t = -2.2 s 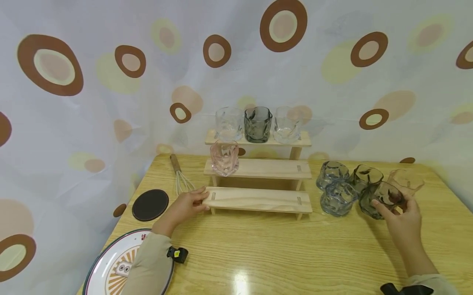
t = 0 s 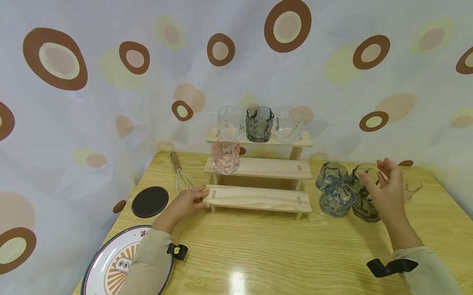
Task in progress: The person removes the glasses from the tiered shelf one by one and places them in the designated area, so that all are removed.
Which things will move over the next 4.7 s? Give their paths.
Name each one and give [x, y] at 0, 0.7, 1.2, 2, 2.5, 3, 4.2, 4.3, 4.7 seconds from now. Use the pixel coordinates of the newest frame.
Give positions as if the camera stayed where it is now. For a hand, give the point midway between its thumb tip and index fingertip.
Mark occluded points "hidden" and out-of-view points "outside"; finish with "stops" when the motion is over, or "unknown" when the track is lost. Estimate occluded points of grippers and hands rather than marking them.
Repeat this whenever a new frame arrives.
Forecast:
pink glass: [226, 157] [226, 157] [226, 157] [226, 157] [225, 156] [236, 158] [389, 164] [401, 170] [427, 195]
right hand: [374, 164] [293, 148] [250, 150] [234, 149] [231, 148] [242, 150] [393, 158] [405, 164] [428, 189]

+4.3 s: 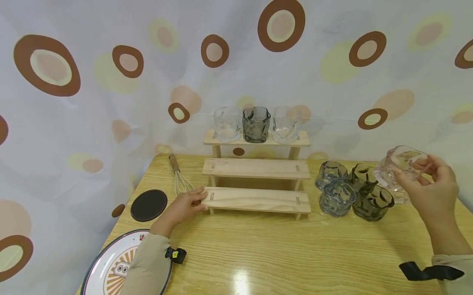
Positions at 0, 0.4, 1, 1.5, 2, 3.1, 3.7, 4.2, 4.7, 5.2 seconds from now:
pink glass: [400, 169] [428, 194] [417, 207] [412, 207] stops
right hand: [405, 162] [430, 187] [420, 202] [419, 201] [414, 199] [397, 149] [327, 122] [290, 121] stops

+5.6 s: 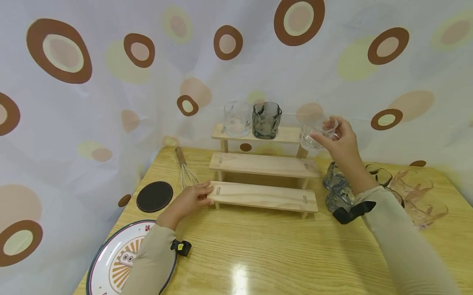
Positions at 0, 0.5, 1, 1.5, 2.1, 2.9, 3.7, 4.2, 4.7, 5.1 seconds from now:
clear glass: [317, 134] [346, 160] [360, 201] [360, 227] [360, 233] [345, 238] stops
right hand: [321, 127] [350, 155] [361, 197] [358, 219] [359, 223] [376, 216] [328, 140] [280, 115] [273, 114] [273, 115]

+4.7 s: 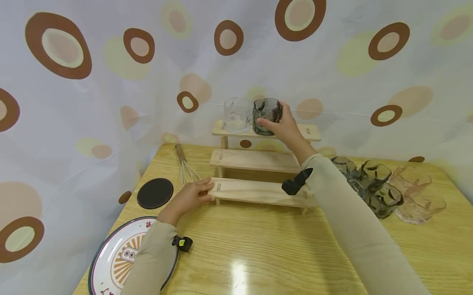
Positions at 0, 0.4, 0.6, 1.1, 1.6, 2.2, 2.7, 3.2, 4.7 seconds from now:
smoky grey glass: [267, 116] [269, 117] [271, 119] [273, 138] [258, 178] [242, 211] [236, 219] stops
right hand: [273, 110] [274, 111] [274, 115] [276, 135] [265, 173] [247, 206] [241, 215] [241, 213] [255, 118]

